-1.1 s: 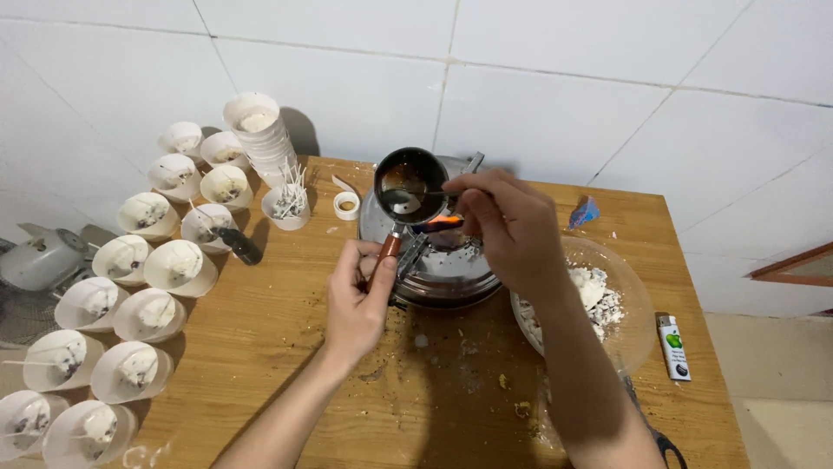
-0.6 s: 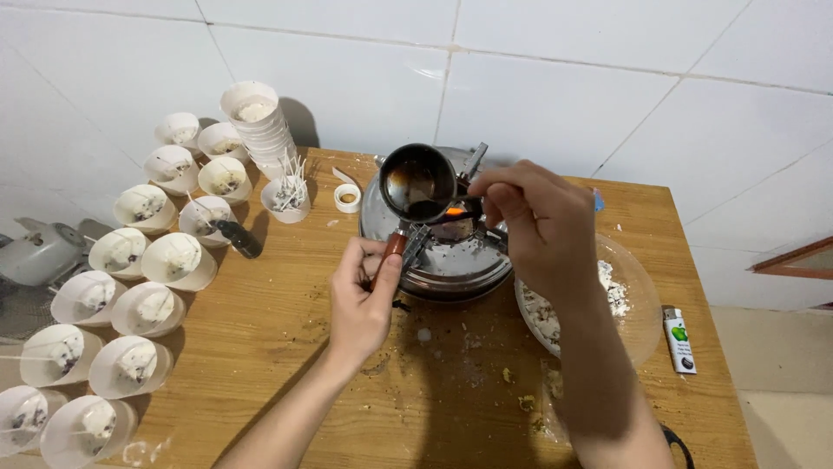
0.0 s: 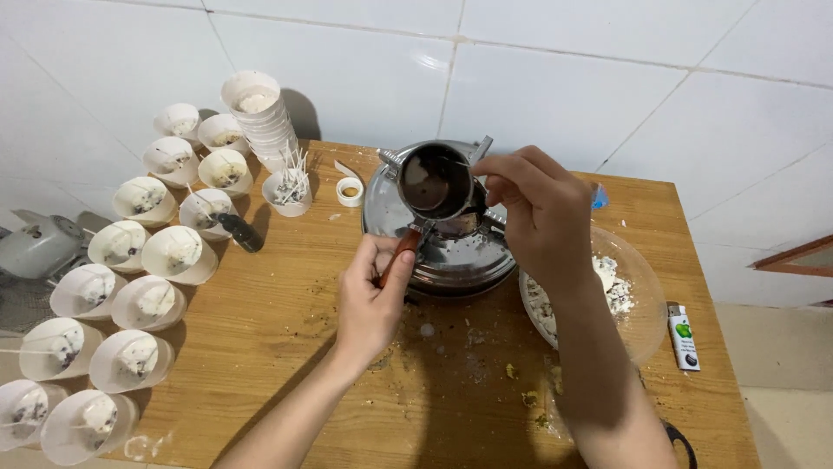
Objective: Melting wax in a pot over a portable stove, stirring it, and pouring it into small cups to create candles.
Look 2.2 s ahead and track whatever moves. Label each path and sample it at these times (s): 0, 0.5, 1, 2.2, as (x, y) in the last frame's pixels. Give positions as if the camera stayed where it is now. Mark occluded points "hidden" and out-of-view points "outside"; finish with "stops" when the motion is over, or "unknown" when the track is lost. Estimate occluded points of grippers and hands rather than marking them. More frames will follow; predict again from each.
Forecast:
thin metal stirring spoon: (458, 164) (465, 168) (470, 189) (465, 186)

